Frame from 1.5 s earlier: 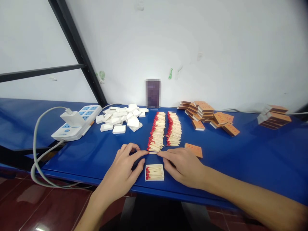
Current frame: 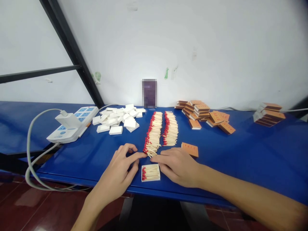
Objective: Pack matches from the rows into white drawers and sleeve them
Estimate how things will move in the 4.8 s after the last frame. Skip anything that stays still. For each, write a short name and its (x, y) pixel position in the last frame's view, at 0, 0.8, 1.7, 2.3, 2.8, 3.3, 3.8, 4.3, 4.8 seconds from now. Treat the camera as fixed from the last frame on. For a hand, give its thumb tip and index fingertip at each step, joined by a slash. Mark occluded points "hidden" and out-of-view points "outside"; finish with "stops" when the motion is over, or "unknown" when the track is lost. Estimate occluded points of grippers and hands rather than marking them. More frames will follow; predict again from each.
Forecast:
left hand: (138, 160)/(147, 156) (139, 160)/(146, 155) (139, 160)/(147, 156) (137, 162)/(151, 148) (138, 162)/(149, 151) (139, 161)/(149, 152) (140, 161)/(150, 155) (138, 162)/(148, 161) (139, 162)/(149, 157)
right hand: (160, 163)/(153, 164) (160, 160)/(154, 159) (159, 160)/(152, 156) (158, 162)/(153, 157) (157, 161)/(152, 158) (157, 164)/(151, 166) (157, 162)/(152, 160) (159, 161)/(155, 160) (158, 164)/(152, 163)

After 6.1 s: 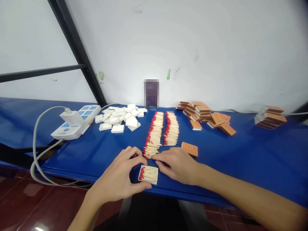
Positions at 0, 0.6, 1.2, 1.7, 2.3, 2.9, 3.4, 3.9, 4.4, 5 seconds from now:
left hand: (148, 185)/(146, 169) (146, 180)/(150, 158) (133, 157)/(146, 156) (134, 158)/(147, 155) (134, 158)/(147, 159) (134, 159)/(147, 158) (134, 160)/(148, 160) (134, 159)/(148, 155) stops

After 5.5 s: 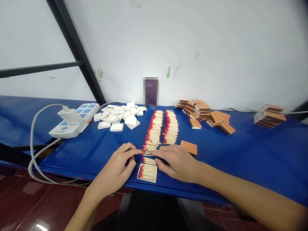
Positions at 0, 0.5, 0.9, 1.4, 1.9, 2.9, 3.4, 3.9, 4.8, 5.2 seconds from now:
white matchbox drawer with matches: (147, 173) (147, 173) (147, 173) (147, 173) (147, 173) (142, 180) (146, 175) (146, 173) stops
left hand: (134, 156)/(146, 153) (135, 156)/(146, 152) (137, 156)/(147, 151) (137, 158)/(147, 153) (138, 157)/(148, 154) (137, 186)/(141, 173) (141, 183)/(144, 170) (142, 182)/(145, 168) (147, 181)/(151, 166) (146, 180)/(150, 167)
right hand: (156, 160)/(150, 156) (157, 160)/(152, 160) (157, 159)/(151, 156) (156, 159)/(151, 155) (156, 160)/(151, 157) (153, 167)/(151, 157) (154, 163)/(152, 160) stops

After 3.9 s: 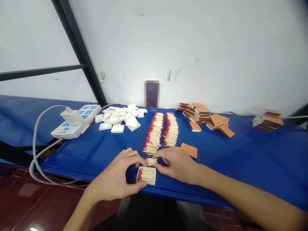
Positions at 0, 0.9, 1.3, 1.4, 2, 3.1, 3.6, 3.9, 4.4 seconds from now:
left hand: (143, 183)/(145, 170) (147, 182)/(151, 167) (147, 182)/(150, 168) (146, 182)/(150, 169) (146, 183)/(150, 170) (143, 183)/(150, 168) (143, 184)/(148, 170) stops

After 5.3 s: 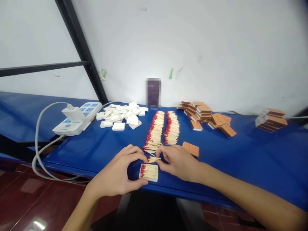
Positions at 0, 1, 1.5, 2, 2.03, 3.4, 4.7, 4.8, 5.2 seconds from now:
bunch of red-tipped matches: (154, 159) (152, 168) (150, 169) (150, 169) (150, 169) hidden hidden hidden hidden
left hand: (145, 181)/(148, 165) (146, 179)/(144, 168) (148, 179)/(145, 167) (148, 178)/(145, 167) (148, 178)/(145, 167) (146, 182)/(145, 169) stops
right hand: (159, 161)/(159, 160) (160, 171)/(159, 174) (157, 173)/(157, 175) (159, 174)/(160, 177) (159, 174)/(160, 177) (160, 161)/(159, 161) (160, 159)/(157, 155) (159, 161)/(157, 157) (159, 162)/(160, 163)

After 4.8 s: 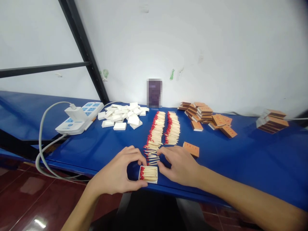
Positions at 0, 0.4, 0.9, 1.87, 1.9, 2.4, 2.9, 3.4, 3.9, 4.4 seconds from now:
small bunch of red-tipped matches: (154, 162) (153, 162) (154, 163) (153, 162) (153, 162) (157, 160) (156, 159) (150, 167) hidden hidden
right hand: (160, 161)/(158, 156) (160, 161)/(161, 162) (160, 163)/(163, 164) (159, 161)/(161, 162) (159, 161)/(161, 161) (164, 160)/(166, 158) (163, 159)/(164, 159) (159, 171)/(158, 172) (162, 159)/(159, 159) (160, 161)/(159, 159)

